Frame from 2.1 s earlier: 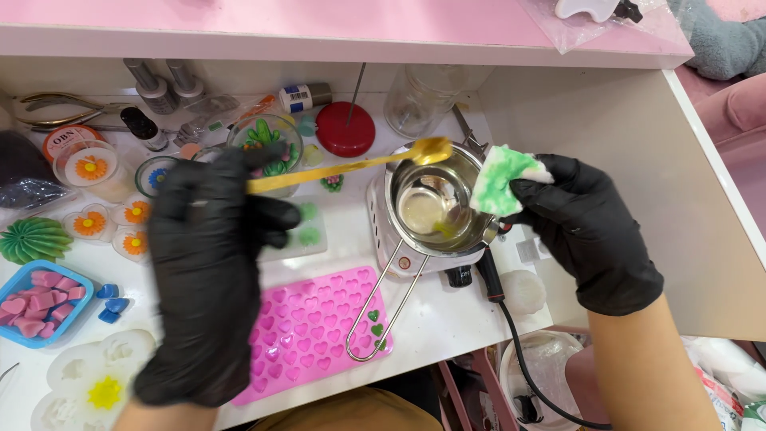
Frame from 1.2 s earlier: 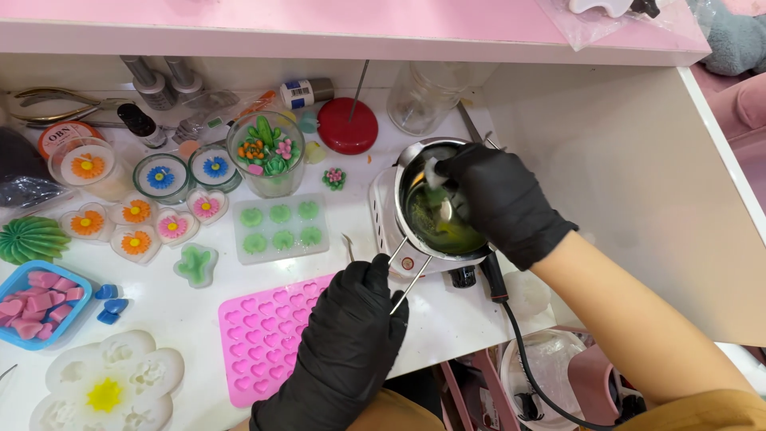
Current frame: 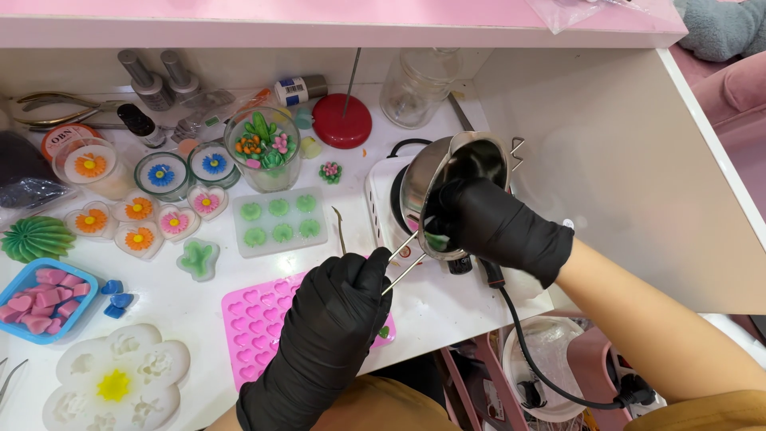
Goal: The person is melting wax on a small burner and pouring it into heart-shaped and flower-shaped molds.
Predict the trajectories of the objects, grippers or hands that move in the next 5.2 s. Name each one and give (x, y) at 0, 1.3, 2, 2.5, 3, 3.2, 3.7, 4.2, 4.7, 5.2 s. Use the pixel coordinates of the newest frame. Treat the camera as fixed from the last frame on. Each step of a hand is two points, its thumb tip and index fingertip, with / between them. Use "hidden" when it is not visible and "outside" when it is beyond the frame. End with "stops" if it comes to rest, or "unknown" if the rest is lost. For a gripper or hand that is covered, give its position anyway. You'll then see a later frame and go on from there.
gold long-handled spoon: (341, 235) (329, 225) (318, 215) hidden hidden hidden hidden (319, 223) (310, 198) (415, 202)
green-stained white wipe: (436, 239) (469, 203) (466, 248) (439, 316) (465, 308) (469, 298) (456, 299) (470, 257) (485, 285) (497, 288)
steel melting pot with wire handle: (455, 194) (442, 165) (429, 134) (426, 169) (444, 173) (437, 168) (445, 177) (444, 176) (450, 175) (451, 175)
left hand: (382, 293)/(383, 251) (373, 278)/(367, 229) (359, 264)/(335, 217) (360, 266)/(338, 222) (381, 261)/(358, 226) (373, 258)/(353, 218) (383, 266)/(364, 226) (381, 262)/(357, 228) (396, 267)/(344, 207) (429, 289)/(418, 214)
right hand: (442, 225)/(436, 219) (488, 228)/(470, 196) (478, 265)/(462, 236) (448, 319)/(443, 298) (481, 315)/(474, 287) (490, 309)/(481, 283) (476, 303)/(468, 285) (489, 261)/(488, 247) (506, 282)/(504, 265) (519, 289)/(516, 273)

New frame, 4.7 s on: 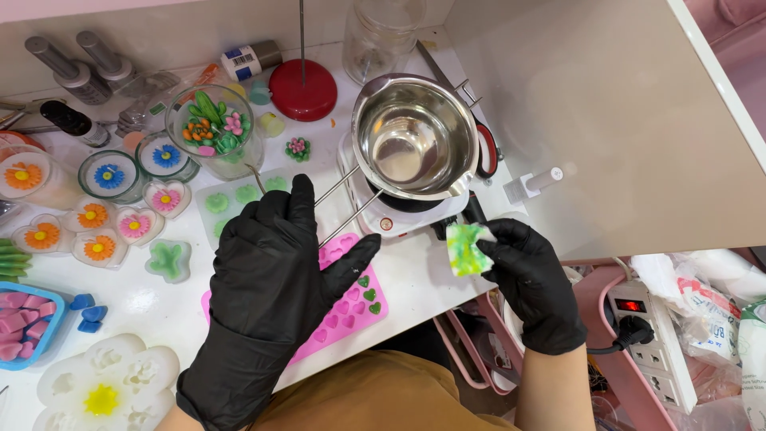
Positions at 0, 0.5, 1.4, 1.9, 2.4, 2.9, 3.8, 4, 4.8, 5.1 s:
gold long-handled spoon: (257, 182) (361, 173) (383, 164) (383, 164) (383, 164) (383, 164) (214, 200) (218, 207) (211, 212) (211, 215)
green-stained white wipe: (467, 249) (480, 251) (477, 265) (457, 265) (485, 276) (464, 230) (438, 226) (428, 231) (441, 238) (398, 237)
steel melting pot with wire handle: (414, 138) (407, 137) (407, 137) (407, 137) (407, 137) (407, 137) (249, 166) (258, 175) (251, 179) (253, 181)
left hand: (365, 244)/(301, 187) (392, 267)/(367, 186) (326, 238)/(268, 169) (440, 291)/(431, 258) (457, 290)/(459, 262) (416, 271)/(444, 276) (239, 355)/(280, 337) (257, 353)/(283, 349) (244, 359)/(261, 354) (258, 355)/(281, 355)
right hand: (488, 244)/(485, 227) (501, 249)/(498, 233) (498, 261)/(492, 239) (475, 265)/(477, 239) (472, 299)/(480, 255) (464, 223)/(471, 216) (437, 211)/(449, 215) (436, 219)/(443, 213) (447, 232)/(457, 224) (405, 226)/(413, 217)

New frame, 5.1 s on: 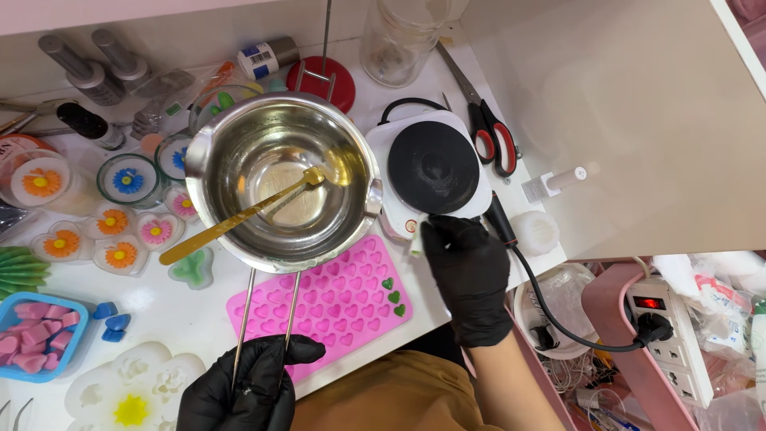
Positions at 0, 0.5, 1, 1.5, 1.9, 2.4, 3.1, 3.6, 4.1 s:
gold long-handled spoon: (242, 217) (234, 214) (252, 211) (247, 213) (251, 216) (262, 216) (270, 217) (392, 163) (402, 164)
green-stained white wipe: (419, 237) (457, 238) (498, 240) (477, 232) (453, 223) (451, 265) (415, 261) (457, 277) (496, 289)
steel melting pot with wire handle: (284, 182) (278, 179) (295, 176) (288, 180) (292, 184) (303, 187) (311, 186) (439, 149) (446, 151)
left hand: (281, 357)/(302, 356) (274, 359)/(293, 361) (286, 360)/(307, 347) (271, 352)/(288, 346) (275, 356)/(294, 351) (277, 358)/(290, 346) (281, 368)/(302, 339) (377, 297)/(405, 288) (397, 284)/(424, 284)
right hand: (426, 226)/(434, 217) (383, 220)/(384, 220) (507, 236)/(517, 225) (485, 230)/(494, 218) (457, 217)/(465, 206) (456, 265)/(461, 250) (427, 259)/(431, 243) (488, 294)/(483, 271) (521, 302)/(521, 287)

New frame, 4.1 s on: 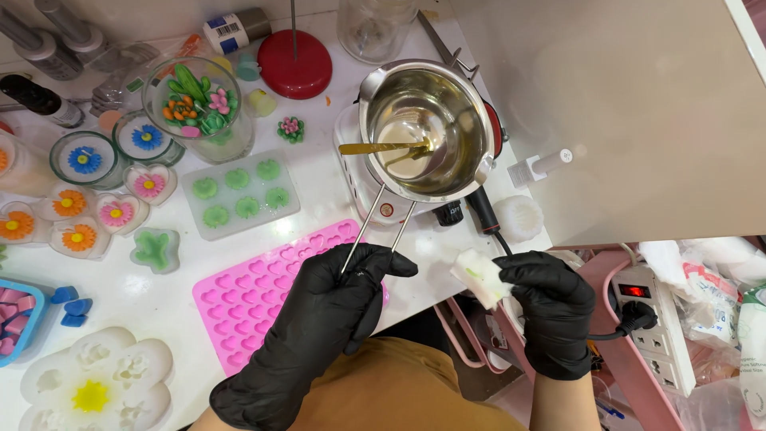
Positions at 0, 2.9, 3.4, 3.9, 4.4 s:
green-stained white wipe: (481, 278) (430, 268) stops
steel melting pot with wire handle: (426, 132) (415, 144) stops
small blue plastic tub: (14, 321) (72, 247) (435, 79) (449, 89) (447, 93)
pile of pink wax pieces: (13, 320) (101, 234) (430, 82) (439, 96) (412, 149)
left hand: (376, 273)/(405, 273) outside (372, 36)/(373, 19) (423, 9)/(437, 73) (411, 88)/(426, 76)
right hand: (509, 292)/(509, 276) (412, 304)/(390, 267) (516, 112)/(492, 87) (486, 94)/(487, 76) (486, 117)/(505, 95)

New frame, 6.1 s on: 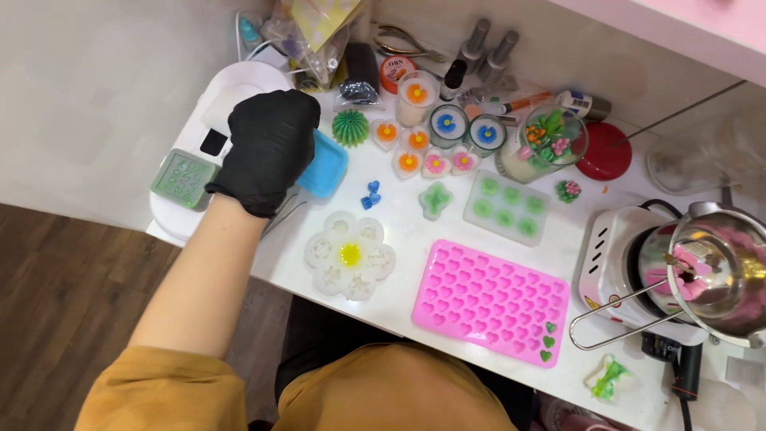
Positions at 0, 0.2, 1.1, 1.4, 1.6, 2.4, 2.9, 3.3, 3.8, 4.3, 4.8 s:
gold long-handled spoon: (659, 264) (659, 264) (659, 264) (659, 264) (659, 264) (659, 264) (659, 264) (659, 264) (659, 264) (667, 265) (749, 290)
steel melting pot with wire handle: (712, 271) (712, 271) (732, 271) (719, 270) (735, 270) (729, 273) (716, 271) (717, 272) (716, 272) (709, 264) (703, 269)
small blue plastic tub: (321, 165) (323, 167) (272, 181) stops
pile of pink wax pieces: (680, 273) (680, 273) (680, 273) (680, 273) (680, 273) (680, 273) (680, 273) (680, 273) (680, 273) (680, 273) (655, 272)
left hand: (301, 132)/(307, 129) (315, 131)/(320, 130) (605, 328)/(614, 311) (608, 355)/(614, 334) (621, 349)/(625, 330) (613, 348)/(617, 330) (606, 350)/(606, 329) (613, 346)/(611, 330) (607, 342)/(612, 330) (601, 334)/(604, 344) (610, 329)/(611, 351)

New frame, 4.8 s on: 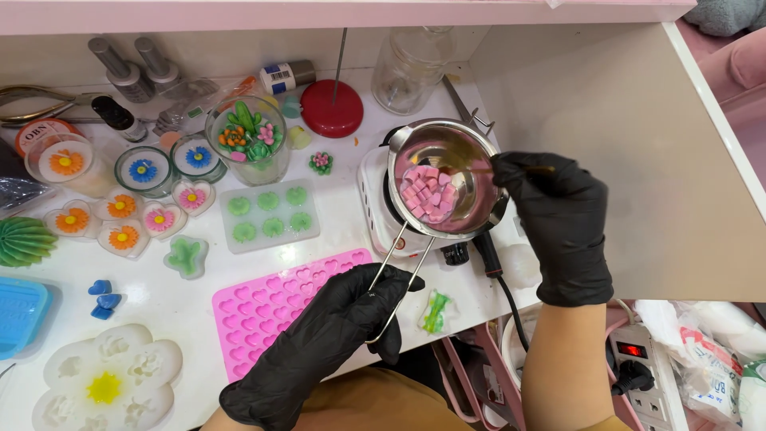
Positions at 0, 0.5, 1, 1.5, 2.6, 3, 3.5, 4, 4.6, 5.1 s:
gold long-handled spoon: (493, 170) (490, 209) (496, 191) (497, 173) (501, 201) (494, 200) (489, 183) (503, 187) (505, 177) (491, 210)
pile of pink wax pieces: (429, 194) (432, 189) (429, 201) (432, 190) (433, 198) (434, 196) (440, 183) (439, 163) (435, 190) (433, 187)
left hand: (396, 281)/(419, 291) (393, 280)/(418, 289) (394, 278)/(416, 289) (393, 279)/(417, 289) (388, 280)/(413, 287) (327, 288)/(360, 276) (242, 362)/(236, 351) (258, 358)/(270, 337) (259, 357)/(274, 332) (258, 356)/(274, 332)
right hand: (506, 174)/(509, 162) (515, 211)/(510, 195) (530, 192)/(524, 180) (521, 192)/(517, 174) (535, 208)/(530, 194) (525, 206)/(520, 193) (513, 201)/(509, 183) (538, 183)/(533, 178) (532, 189)/(529, 175) (529, 214)/(532, 201)

